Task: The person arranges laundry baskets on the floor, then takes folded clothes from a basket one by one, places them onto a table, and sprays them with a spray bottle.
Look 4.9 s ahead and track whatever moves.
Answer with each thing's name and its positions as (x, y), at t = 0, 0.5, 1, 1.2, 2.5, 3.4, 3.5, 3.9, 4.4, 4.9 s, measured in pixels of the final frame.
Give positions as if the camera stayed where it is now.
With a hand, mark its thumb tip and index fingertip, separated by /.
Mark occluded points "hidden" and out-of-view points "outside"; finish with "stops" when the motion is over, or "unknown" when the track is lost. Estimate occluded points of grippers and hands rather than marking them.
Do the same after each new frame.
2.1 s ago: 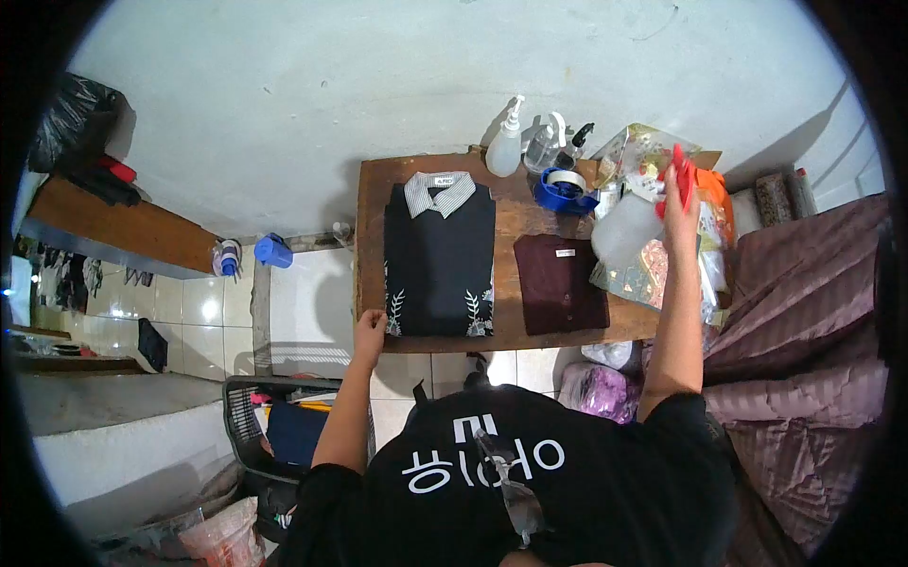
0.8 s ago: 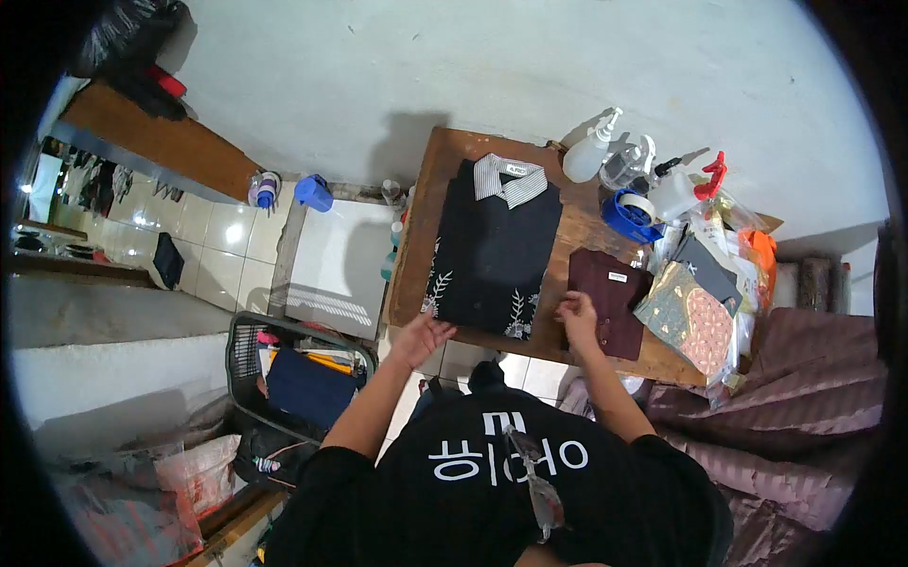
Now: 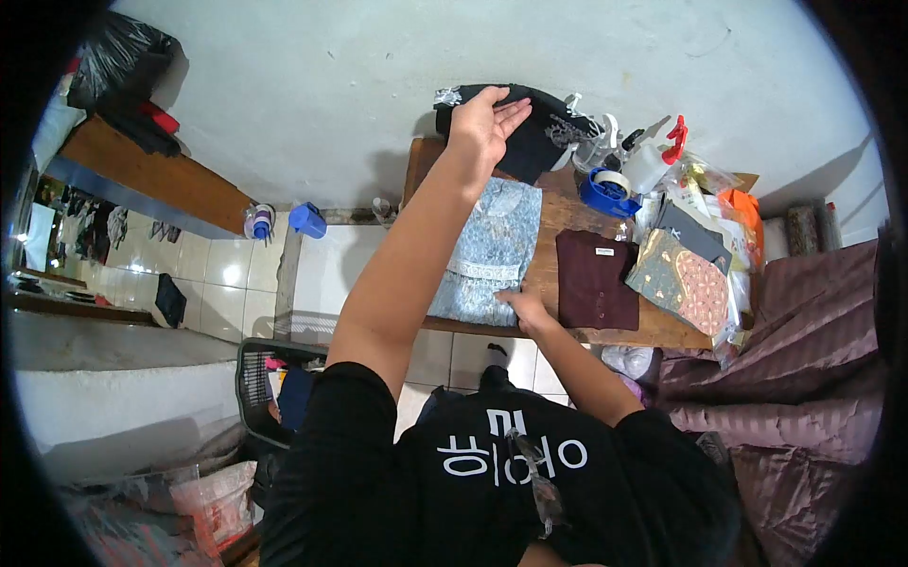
black shirt with striped collar: (522, 135) (458, 242) (458, 242) (458, 242) hidden hidden hidden hidden hidden hidden
light blue patterned garment: (490, 252) (502, 339) (510, 302) (508, 182) (483, 223) (485, 155) stops
navy folded garment: (295, 397) (295, 397) (295, 397) (295, 397) (295, 397) (314, 408) (317, 408) (318, 408) (299, 416) (347, 344)
left hand: (500, 94)/(506, 98) (449, 346)/(446, 337) (423, 296)/(446, 288) (431, 194)/(436, 167) (434, 266)/(421, 249) (343, 438)/(331, 437) (341, 436)/(331, 437) (342, 438)/(338, 441) (304, 451)/(304, 440) (296, 374)/(307, 336)
right hand: (497, 296)/(504, 282) (514, 381)/(516, 359) (573, 320)/(562, 293) (564, 215)/(560, 184) (514, 273)/(531, 249) (359, 395)/(353, 380) (353, 398)/(351, 380) (349, 404)/(348, 387) (320, 410)/(319, 401) (388, 352)/(382, 321)

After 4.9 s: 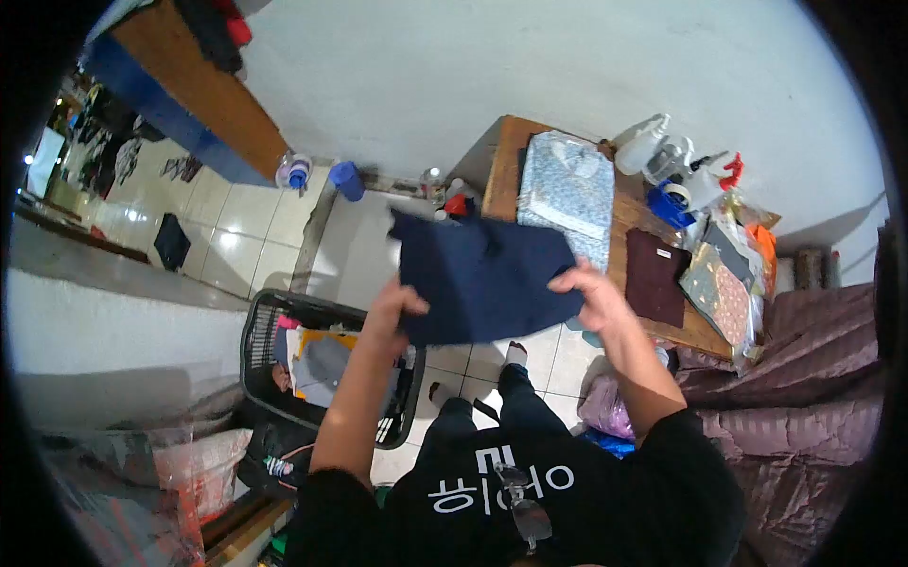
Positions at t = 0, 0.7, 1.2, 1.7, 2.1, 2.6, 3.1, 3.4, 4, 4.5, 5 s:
spray bottle with red trigger: (707, 186) (707, 186) (707, 186) (707, 186) (713, 186) (687, 296) (733, 217) (711, 182) (705, 187) stops
navy folded garment: (482, 279) (573, 197) (572, 207) (564, 212) stops
gray polo shirt: (321, 369) (321, 369) (321, 369) (321, 369) (321, 369) (321, 369) (321, 369) (321, 369) (321, 369) (338, 381) (337, 383)
left hand: (418, 305)/(429, 266) (532, 207)/(516, 195) (539, 202)/(527, 190) (535, 221)/(521, 205) (524, 235)/(514, 222) (511, 241)/(504, 230) (466, 251)/(459, 242) (480, 287)/(475, 274) (388, 389)/(379, 388) (365, 408)/(355, 410) (360, 412)/(364, 412)
right hand: (559, 284)/(538, 257) (610, 231)/(604, 226) (610, 234)/(611, 231) (703, 205)/(718, 202) (733, 165)/(734, 168) (681, 245)/(676, 252) (761, 181)/(756, 184) (736, 161)/(737, 156) (607, 202)/(610, 194) (385, 373)/(378, 358) (364, 387)/(360, 373)

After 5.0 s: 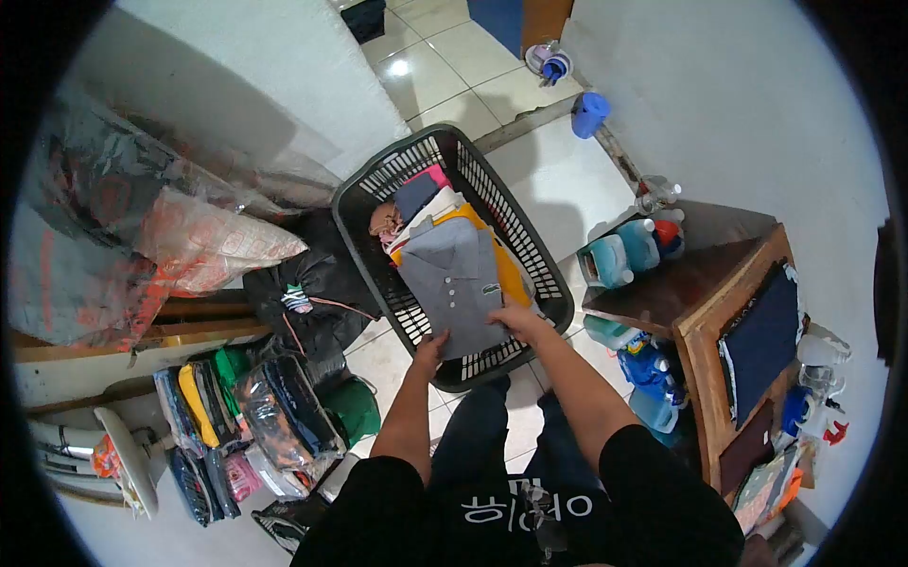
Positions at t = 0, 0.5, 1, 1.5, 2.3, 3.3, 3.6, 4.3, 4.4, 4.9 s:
gray polo shirt: (455, 286) (584, 402) (800, 429) (809, 456) (759, 440) stops
yellow garment with white flower: (508, 269) (508, 269) (508, 269) (508, 269) (508, 269) (458, 276) (452, 273) (562, 416) (615, 467) (716, 510)
left hand: (445, 331)/(444, 331) (525, 399)/(526, 373) (804, 422)/(797, 389) (814, 461)/(817, 433) (645, 419)/(653, 407) (450, 324)/(445, 321) (437, 319)/(437, 307) (582, 470)/(580, 409) (629, 507)/(634, 445) outside/(762, 537)
right hand: (488, 319)/(489, 299) (625, 426)/(612, 389) (795, 483)/(798, 447) (793, 503)/(802, 483) (731, 407)/(739, 394) (504, 301)/(510, 286) (494, 295)/(489, 278) (603, 461)/(590, 435) (633, 478)/(629, 446) (749, 513)/(758, 488)

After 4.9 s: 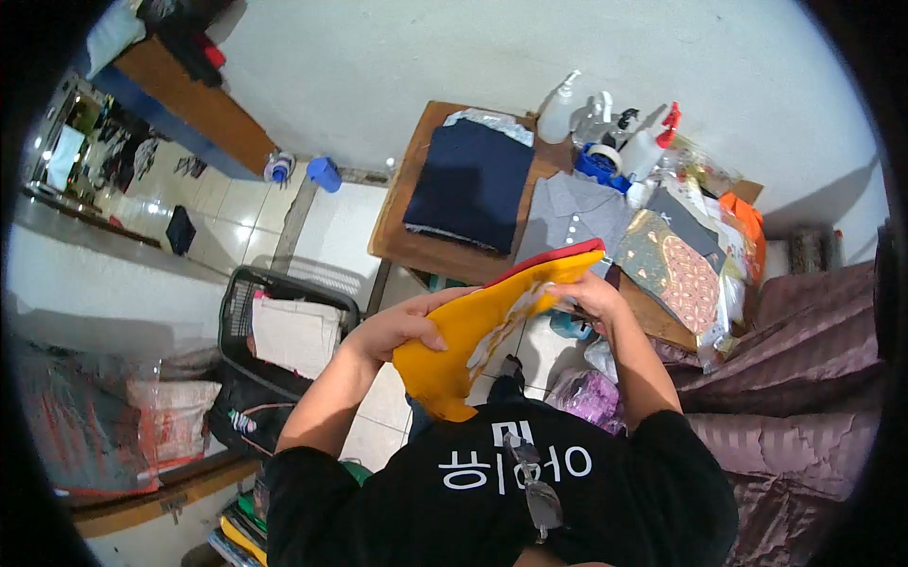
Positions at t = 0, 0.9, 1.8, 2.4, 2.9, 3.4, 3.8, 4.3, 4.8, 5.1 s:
spray bottle with red trigger: (644, 150) (644, 150) (644, 150) (644, 150) (644, 150) (644, 150) (644, 150) (644, 150) (645, 151) (667, 150)
yellow garment with white flower: (480, 326) (563, 234) stops
cream folded trousers: (295, 335) (295, 335) (322, 338) (334, 317) (420, 352) (696, 252) (663, 260) (665, 265) (663, 257) (663, 257)
left hand: (436, 347)/(484, 301) (447, 314)/(447, 296) (269, 354)/(270, 360) (259, 326)/(250, 316) (316, 355)/(323, 310) (672, 263)/(671, 212) (632, 247)/(630, 225) (641, 248)/(639, 221) (621, 302)/(636, 284) (589, 351)/(596, 339)
right hand: (550, 292)/(539, 266) (478, 239)/(471, 222) (320, 338)/(325, 337) (334, 326)/(335, 332) (438, 351)/(438, 327) (749, 305)/(764, 286) (712, 293)/(718, 288) (709, 300)/(726, 296) (657, 150)/(681, 138) (682, 128)/(692, 121)

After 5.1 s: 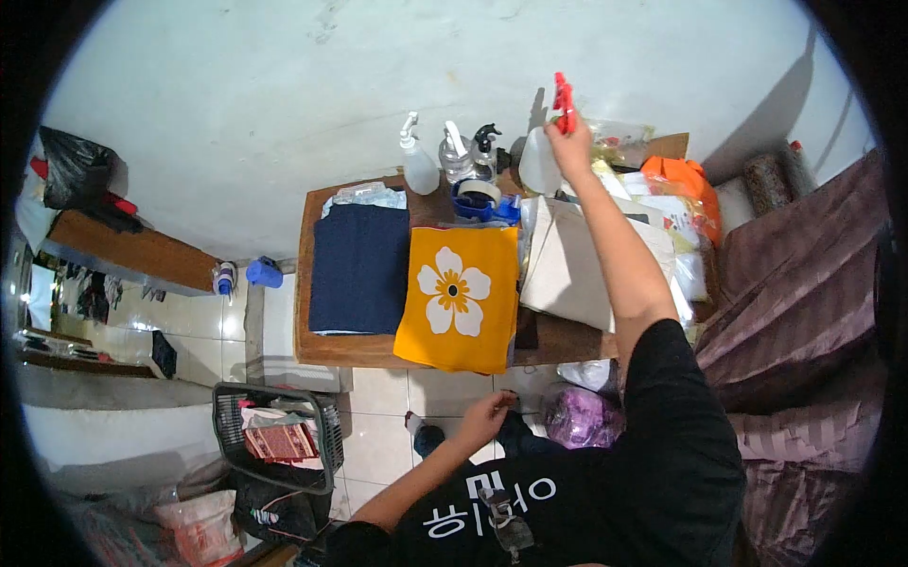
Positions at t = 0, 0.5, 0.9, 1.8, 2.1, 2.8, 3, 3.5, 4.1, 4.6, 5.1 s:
spray bottle with red trigger: (543, 153) (655, 368) (638, 420) (608, 417) (583, 412) (622, 359) (583, 217) (513, 161) (521, 155) stops
cream folded trousers: (582, 264) (582, 264) (582, 264) (596, 267) (605, 268) (567, 261) stops
left hand: (507, 411)/(512, 396) (544, 322)/(527, 304) (546, 301)/(539, 296) (538, 298)/(527, 298) (573, 275)/(553, 268) (525, 364)/(517, 345) (470, 417)/(473, 407) (394, 485)/(394, 479) (306, 469)/(306, 467) (293, 467)/(295, 465) (287, 468)/(289, 465)
right hand: (544, 124)/(556, 107) (646, 313)/(645, 317) (645, 375)/(650, 366) (610, 392)/(619, 378) (572, 389)/(583, 374) (630, 298)/(633, 286) (592, 153)/(589, 154) (513, 129)/(519, 113) (288, 424)/(282, 421) (294, 434)/(291, 424) (277, 450)/(275, 442)

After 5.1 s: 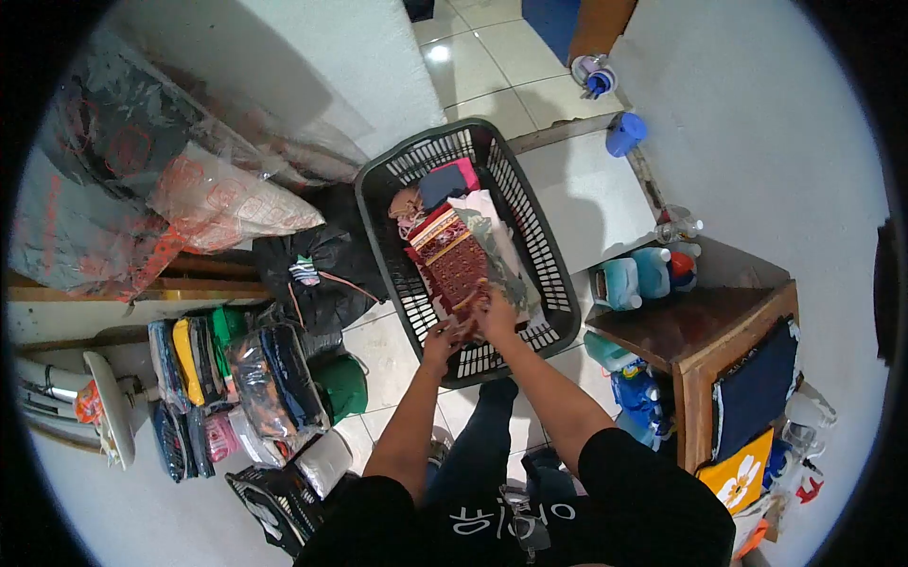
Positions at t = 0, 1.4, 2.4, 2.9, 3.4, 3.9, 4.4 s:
red patterned fringed mat: (451, 262) (722, 548) stops
gray-green patterned cloth: (497, 266) (497, 266) (497, 266) (477, 273) (470, 268) (534, 357) (680, 554)
left hand: (450, 327)/(449, 321) (735, 529)/(743, 514) (710, 496)/(730, 485) (470, 336)/(457, 320) (482, 311)/(482, 308) (493, 344)/(512, 340) (676, 548)/(682, 528)
right hand: (477, 308)/(489, 299) outside (709, 523)/(721, 518) (533, 342)/(534, 331) (507, 321)/(496, 331) (576, 419)/(582, 380) outside

